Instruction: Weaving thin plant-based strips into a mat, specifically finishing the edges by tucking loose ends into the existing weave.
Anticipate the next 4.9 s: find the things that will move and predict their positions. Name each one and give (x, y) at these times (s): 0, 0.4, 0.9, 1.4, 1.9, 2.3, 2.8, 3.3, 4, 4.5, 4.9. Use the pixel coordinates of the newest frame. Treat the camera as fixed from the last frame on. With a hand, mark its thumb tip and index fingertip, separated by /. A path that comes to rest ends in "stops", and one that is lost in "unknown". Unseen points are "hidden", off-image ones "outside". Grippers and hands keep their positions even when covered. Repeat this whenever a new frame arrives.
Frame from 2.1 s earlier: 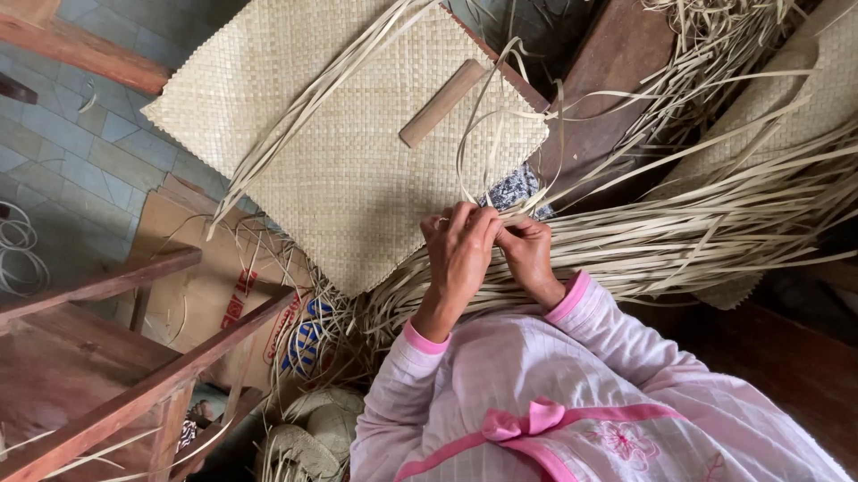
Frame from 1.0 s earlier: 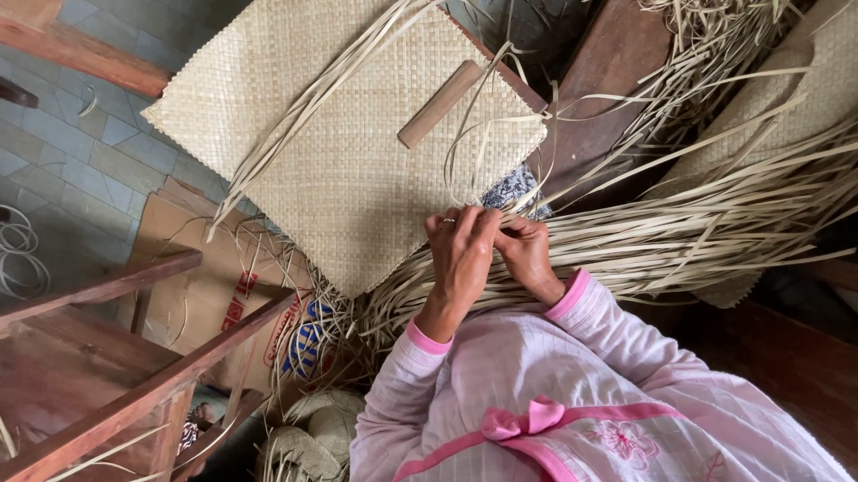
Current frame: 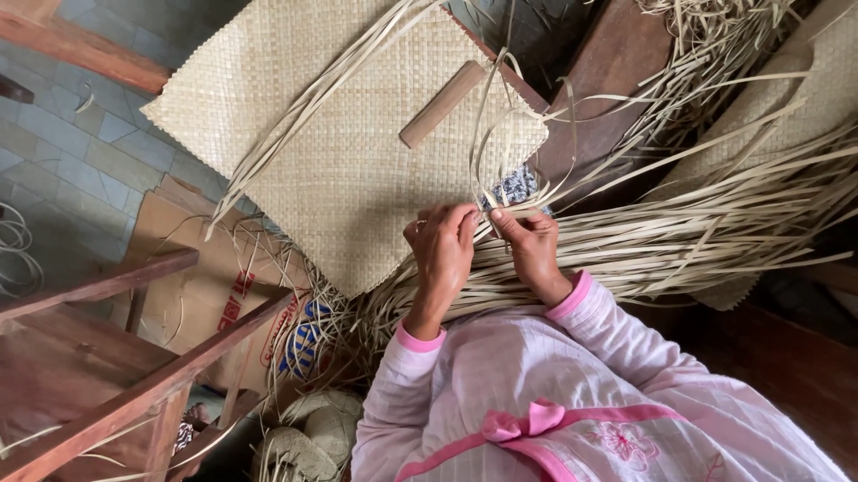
left hand: (481, 216)/(475, 209) (479, 219)/(474, 216) (480, 222)/(473, 218) (479, 225)/(473, 227) (472, 225)/(475, 223) (487, 216)/(496, 211) (489, 227)/(489, 220) (492, 218)/(488, 218) (475, 219)/(474, 217) (479, 218)/(478, 216) (469, 212)/(472, 209)
right hand: (491, 210)/(495, 214) (491, 208)/(497, 214) (491, 212)/(495, 213) (490, 213)/(495, 216) (485, 213)/(491, 220) (487, 221)/(495, 226) (475, 222)/(484, 229) (478, 220)/(487, 231) (490, 213)/(493, 216) (486, 212)/(493, 219) (478, 203)/(485, 212)

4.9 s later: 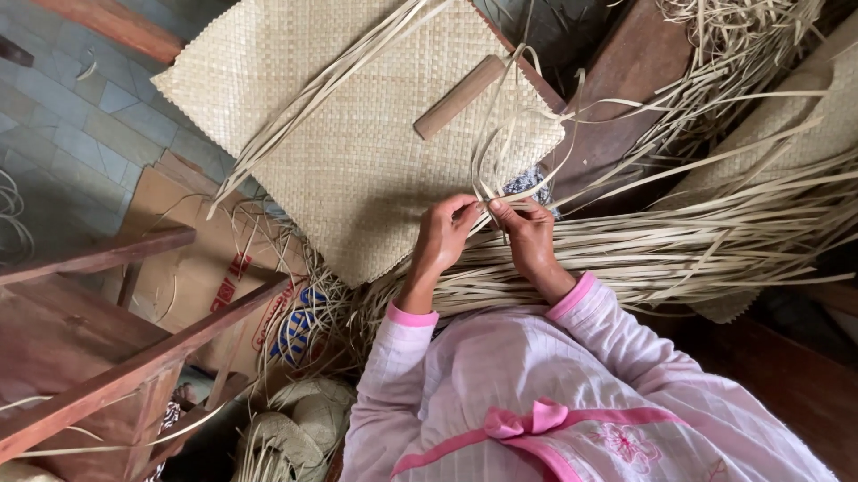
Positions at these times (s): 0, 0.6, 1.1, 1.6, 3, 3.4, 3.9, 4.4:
partly woven bunch of thin plant strips: (487, 202) (487, 201) (487, 201) (489, 202) (485, 186) (487, 185) (489, 189) (494, 187)
left hand: (480, 207)/(482, 204) (475, 206)/(480, 207) (478, 206)/(484, 202) (480, 210)/(482, 207) (480, 190)/(483, 187) (480, 193)/(483, 188) (477, 190)/(488, 188) (487, 194)/(487, 191)
right hand: (490, 199)/(496, 209) (487, 205)/(493, 203) (490, 206)/(496, 200) (490, 207)/(494, 202) (486, 191)/(489, 191) stops

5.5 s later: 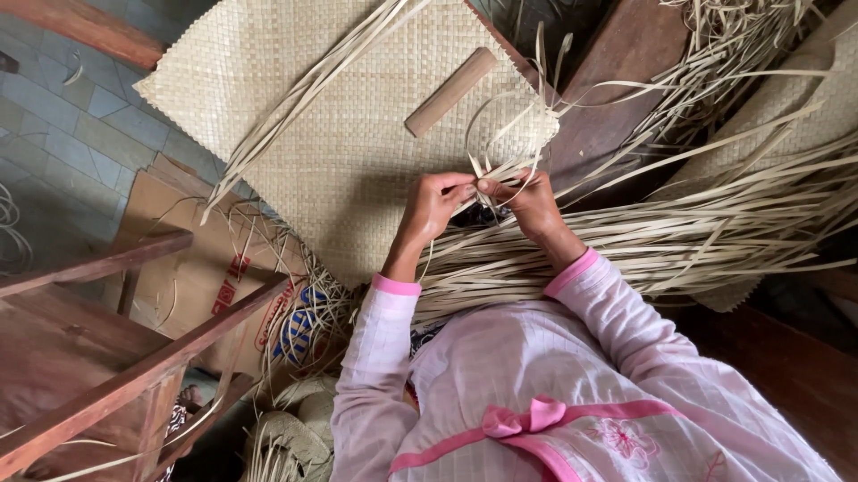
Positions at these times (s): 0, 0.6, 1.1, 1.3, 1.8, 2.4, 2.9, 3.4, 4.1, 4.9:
partly woven bunch of thin plant strips: (484, 181) (478, 182) (473, 178) (478, 179) (482, 178) (483, 179) (486, 179) (481, 176) (477, 178) (463, 166)
left hand: (475, 187)/(483, 176) (466, 181)/(470, 177) (462, 181)/(466, 180) (467, 181)/(472, 190) (469, 181)/(482, 171) (469, 181)/(483, 173) (475, 185)/(488, 177) (476, 177)/(479, 175) (467, 181)/(472, 190) (455, 171)/(458, 165)
right hand: (476, 185)/(483, 179) (520, 178)/(516, 154) (660, 130)/(705, 119) (618, 156)/(639, 156) (486, 198)/(481, 191) (486, 194)/(483, 189) (487, 192)/(487, 192) (484, 176)/(496, 178) (479, 166)/(478, 162) (467, 154)/(463, 147)

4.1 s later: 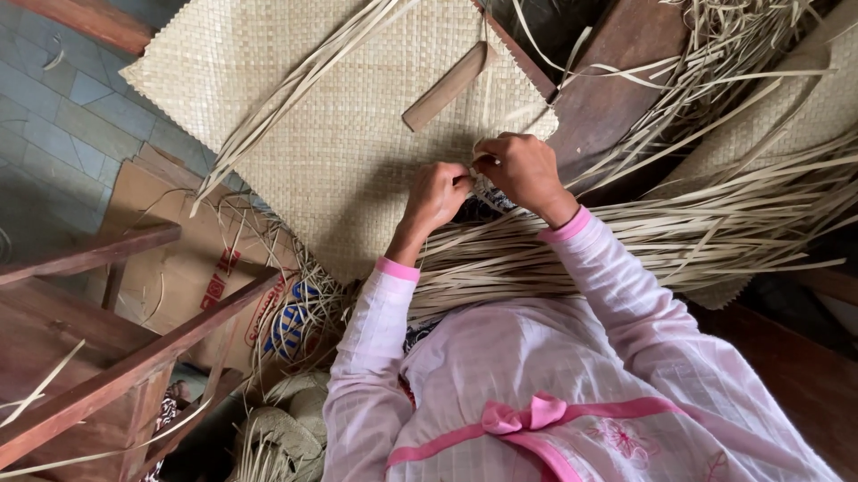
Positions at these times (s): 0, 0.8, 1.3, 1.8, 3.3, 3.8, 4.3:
partly woven bunch of thin plant strips: (477, 174) (463, 161) (468, 162) (470, 160) stops
left hand: (467, 177)/(472, 186) (454, 166)/(458, 161) (459, 164)/(457, 157) (456, 163)/(458, 157) (465, 180)/(458, 158) (470, 156)/(472, 154) (472, 158)/(469, 167)
right hand: (479, 162)/(478, 157) (467, 150)/(463, 142) (468, 163)/(462, 157) (474, 179)/(469, 171) (489, 167)/(498, 166) (477, 170)/(489, 173) (476, 157)/(477, 142)

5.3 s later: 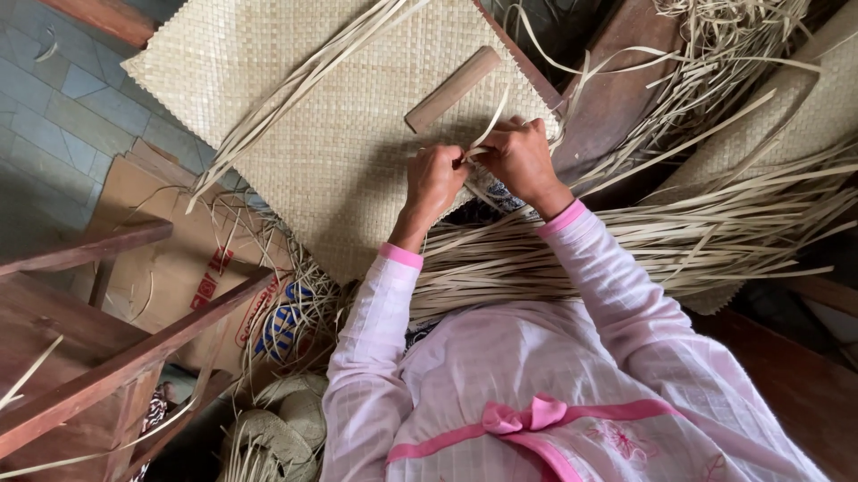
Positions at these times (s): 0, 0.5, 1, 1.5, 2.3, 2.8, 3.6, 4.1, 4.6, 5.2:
left hand: (471, 169)/(464, 171) (464, 164)/(462, 165) (465, 162)/(464, 158) (473, 156)/(468, 151) (471, 157)/(465, 154) (473, 155)/(466, 154) (473, 158)/(467, 157) (473, 157)/(466, 154) (469, 158)/(461, 154) (467, 160)/(457, 159)
right hand: (477, 157)/(477, 150) (475, 163)/(473, 156) (478, 173)/(479, 164) (482, 177)/(490, 179) (494, 143)/(516, 143) (465, 161)/(480, 157) (707, 128)/(648, 102) outside outside (482, 178)/(479, 180)

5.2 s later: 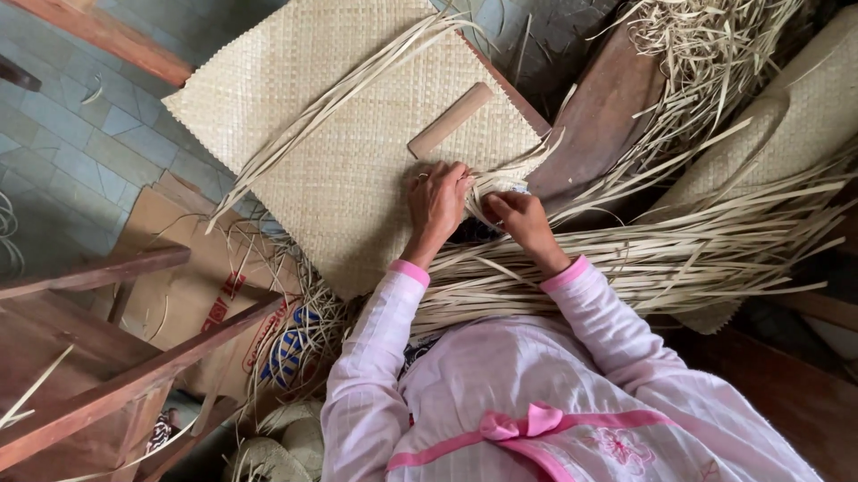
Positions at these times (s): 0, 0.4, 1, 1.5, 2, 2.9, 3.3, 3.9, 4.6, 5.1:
partly woven bunch of thin plant strips: (479, 185) (476, 185) (479, 198) (480, 207) (479, 206) (474, 211) (474, 212) (477, 207) stops
left hand: (472, 180)/(462, 180) (472, 181)/(460, 181) (477, 190)/(471, 190) (474, 189)/(477, 186) (474, 203)/(474, 203) (470, 206)/(469, 205) (481, 213)/(479, 198) (469, 203)/(468, 195) (467, 210)/(469, 208) (472, 207)/(475, 202)
right hand: (485, 196)/(483, 199) (477, 194)/(478, 196) (453, 206)/(462, 210) (476, 218)/(484, 222) (474, 207)/(482, 218) (472, 225)/(481, 230) (464, 222)/(473, 224) (470, 217)/(480, 222) (474, 211)/(480, 219) (473, 209)/(480, 216)

